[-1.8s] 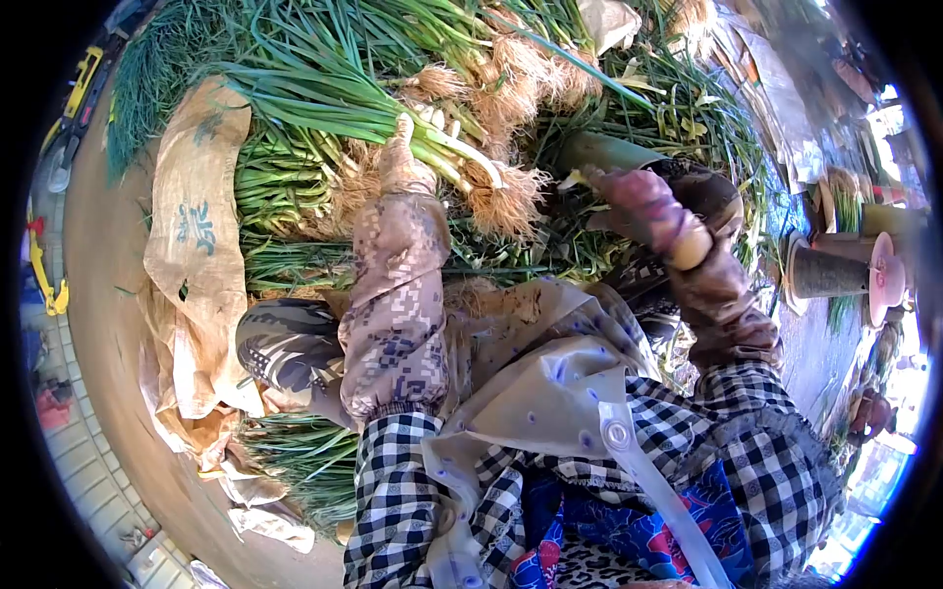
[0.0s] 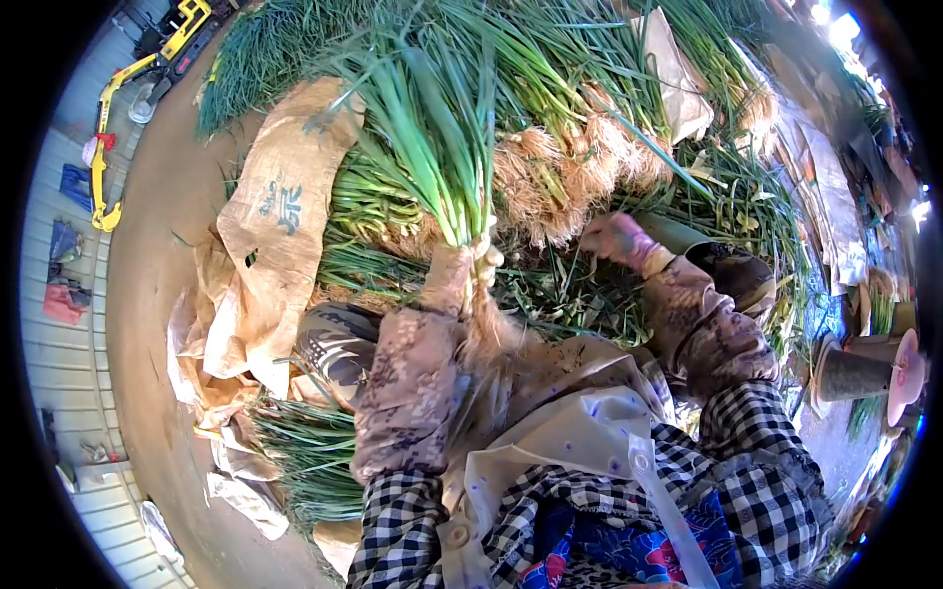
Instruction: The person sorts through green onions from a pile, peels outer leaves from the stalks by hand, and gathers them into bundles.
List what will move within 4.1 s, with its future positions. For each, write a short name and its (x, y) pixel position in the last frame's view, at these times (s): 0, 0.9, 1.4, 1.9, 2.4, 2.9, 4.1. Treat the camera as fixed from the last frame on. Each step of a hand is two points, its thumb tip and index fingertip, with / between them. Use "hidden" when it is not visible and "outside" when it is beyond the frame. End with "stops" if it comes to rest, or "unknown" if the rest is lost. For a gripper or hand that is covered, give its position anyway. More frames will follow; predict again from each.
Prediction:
large bunch of green onions: (454, 184) (478, 293) (362, 341) (311, 483) (283, 462) (207, 366) hidden
left hand: (488, 235)/(493, 223) (480, 378)/(491, 352) (382, 415)/(398, 393) (325, 475)/(333, 473) (273, 443)/(274, 428) (201, 349)/(201, 334) (367, 229)/(355, 211)
right hand: (583, 252)/(578, 245) (681, 146)/(684, 151) (696, 166)/(699, 165) (642, 163)/(641, 156) (362, 298)/(338, 264) (413, 347)/(419, 340) (456, 149)/(493, 104)

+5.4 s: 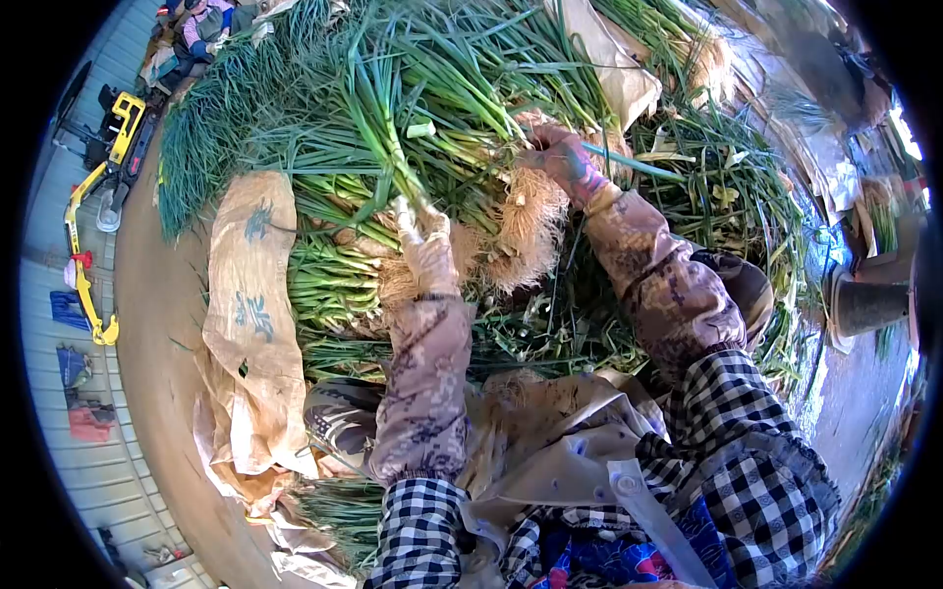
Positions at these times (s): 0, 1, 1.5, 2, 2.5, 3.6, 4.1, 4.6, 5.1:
small bunch of green onions: (395, 155) (434, 233) (424, 244) (450, 250) (466, 238) (441, 239) (459, 223) (449, 233) (290, 286)
left hand: (437, 213)/(403, 199) (432, 273)/(438, 263) (447, 293)/(451, 281) (476, 315)/(477, 308) (515, 317)/(509, 313) (440, 294)/(445, 282) (461, 295)/(462, 290) (468, 317)/(452, 288) (337, 321)/(348, 297)
right hand: (520, 159)/(523, 138) (471, 253)/(469, 244) (461, 211)/(468, 184) (460, 272)/(473, 269) (475, 235)/(483, 233) (534, 367)/(542, 360) (467, 273)/(472, 278) (473, 284)/(472, 274) (483, 235)/(478, 232)

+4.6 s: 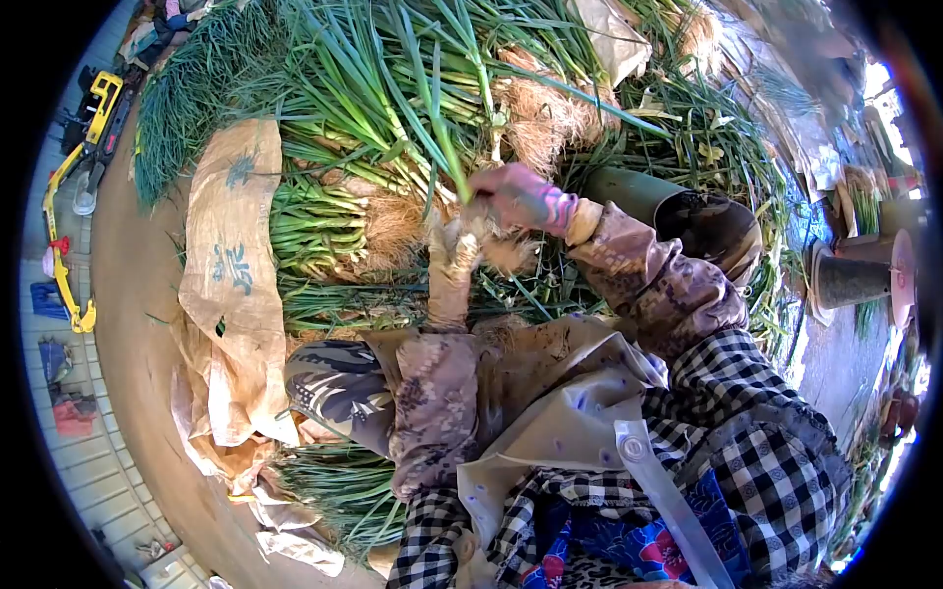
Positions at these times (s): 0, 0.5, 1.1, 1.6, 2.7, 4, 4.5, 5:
small bunch of green onions: (449, 155) (286, 188) (354, 194) (335, 222) (370, 199) (434, 196) (403, 194) (405, 209)
long green onion leaf: hidden hidden hidden hidden hidden hidden (425, 131) (450, 254)
left hand: (468, 239)/(448, 215) (334, 227)/(347, 203) (399, 232)/(411, 223) (375, 247)/(388, 237) (433, 225)/(433, 211) (417, 227)/(442, 226) (413, 248)/(420, 248) (413, 247)/(416, 250)
right hand: (474, 205)/(471, 196) (477, 169)/(472, 166) (490, 257)/(492, 248) (473, 247)/(473, 242) (472, 189)/(479, 188) (508, 241)/(506, 228) (438, 156)/(439, 158) (474, 330)/(465, 325)

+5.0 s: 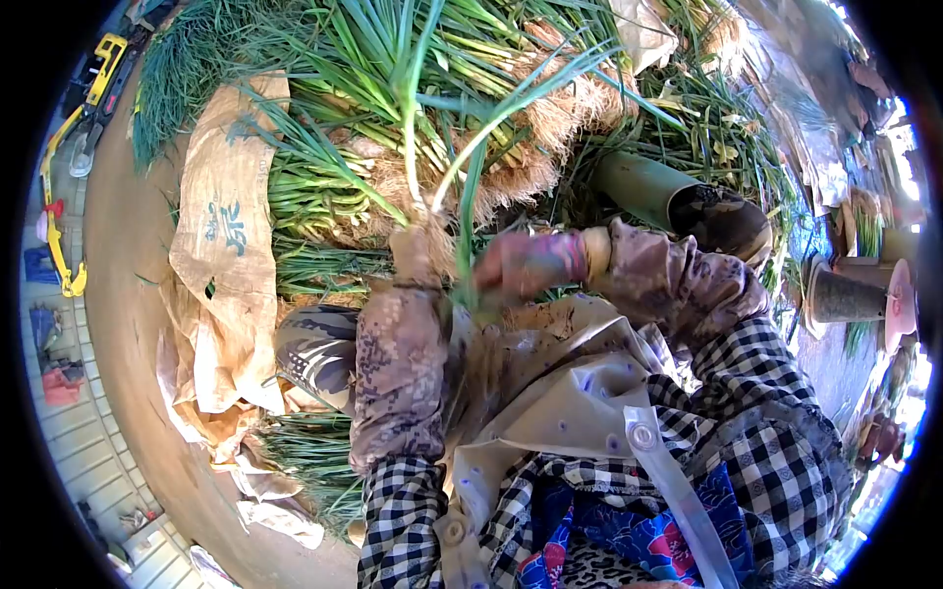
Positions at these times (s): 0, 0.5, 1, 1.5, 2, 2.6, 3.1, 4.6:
small bunch of green onions: (414, 174) (416, 167) (423, 170) (409, 184) (421, 194) (441, 189) (448, 194) (314, 229)
long green onion leaf: (469, 221) (487, 249) stops
left hand: (419, 213)/(422, 216) (429, 212)/(432, 221) (450, 225)/(440, 211) (438, 225)/(437, 221) (448, 230)/(451, 225) (462, 244)/(476, 242) (480, 249)/(489, 245) (362, 210)/(376, 184)
right hand: (485, 303)/(475, 298) (563, 236)/(563, 229) (430, 156)/(432, 162) (422, 139)/(430, 141) (444, 132)/(459, 142) (448, 130)/(445, 142) (515, 104)/(508, 106) (556, 131)/(545, 125)

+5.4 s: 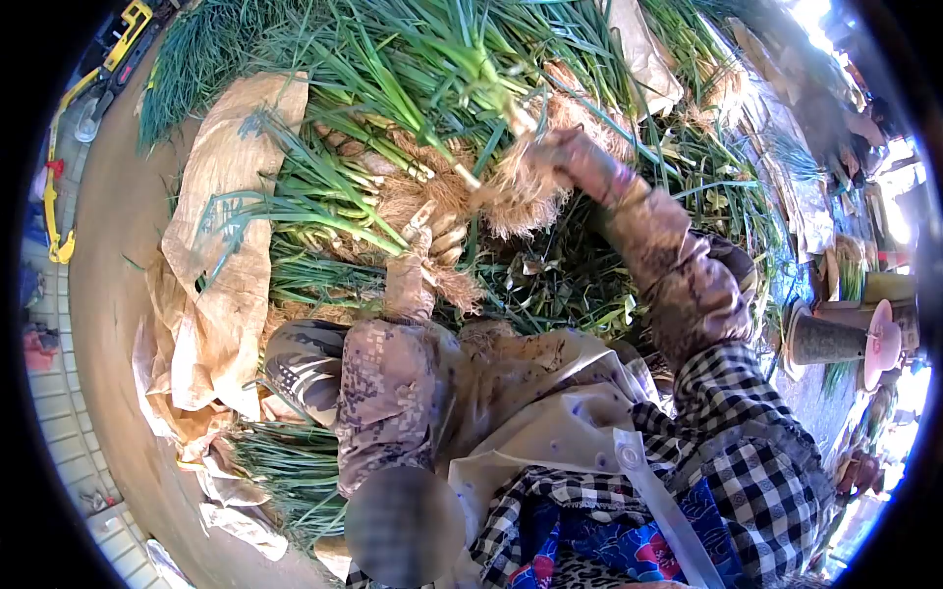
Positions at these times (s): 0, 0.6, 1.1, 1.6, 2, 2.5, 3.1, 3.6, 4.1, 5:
small bunch of green onions: (365, 228) (431, 207) (429, 208) (398, 212) (415, 215) (400, 221) (447, 226) (445, 209) (448, 215) (459, 224)
left hand: (433, 222)/(441, 211) (462, 252)/(454, 243) (451, 253)/(446, 240) (405, 242)/(404, 233) (429, 256)/(430, 246) (409, 247)/(411, 241) (465, 271)/(462, 264) (464, 266)/(458, 255) (456, 262)/(450, 251) (476, 267)/(469, 245)
right hand: (532, 154)/(531, 161) (457, 191)/(458, 180) (487, 261)/(490, 258) (549, 302)/(554, 294) (473, 174)/(469, 172) (541, 314)/(527, 299) (459, 217)/(467, 211) (448, 263)/(450, 249) (424, 318)/(419, 301) (483, 257)/(480, 231)

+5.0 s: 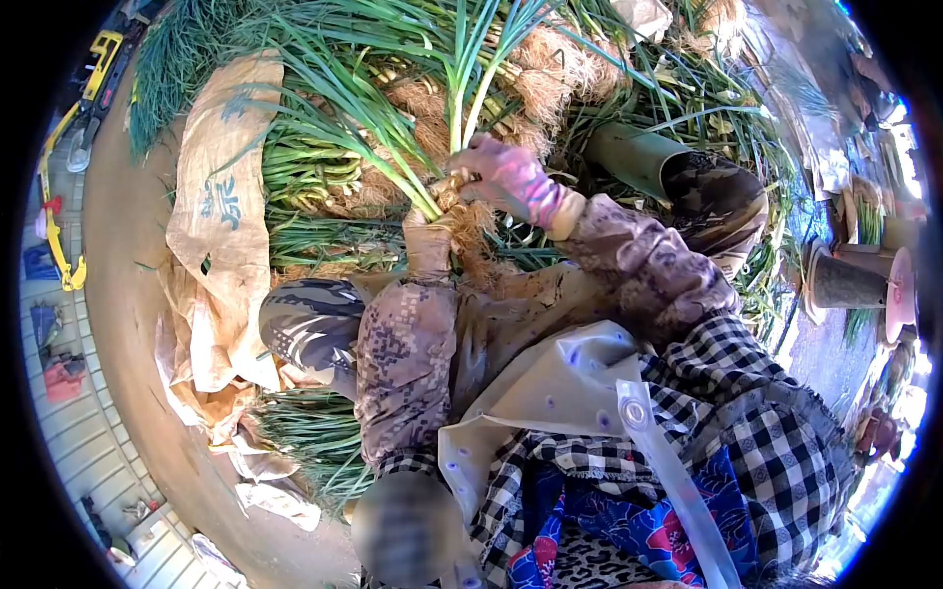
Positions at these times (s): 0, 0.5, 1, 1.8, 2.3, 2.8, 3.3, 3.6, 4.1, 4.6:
small bunch of green onions: (435, 162) (425, 161) (429, 153) (402, 181) (410, 183) (277, 208) (326, 217) (347, 201) (368, 198) (373, 186)
left hand: (459, 205)/(449, 183) (437, 190)/(440, 184) (449, 206)/(458, 191) (452, 216)/(463, 206) (468, 223)/(472, 213) (307, 213)/(318, 196) (387, 210)/(390, 197) (413, 212)/(415, 211) (437, 218)/(447, 211) (407, 195)/(428, 191)
right hand: (463, 193)/(456, 167) (503, 242)/(496, 221) (440, 160)/(443, 147) (408, 154)/(409, 164) (428, 152)/(433, 164) (533, 237)/(535, 233) (448, 207)/(455, 202) (447, 231)/(449, 217) (401, 153)/(395, 148) (463, 159)/(459, 159)

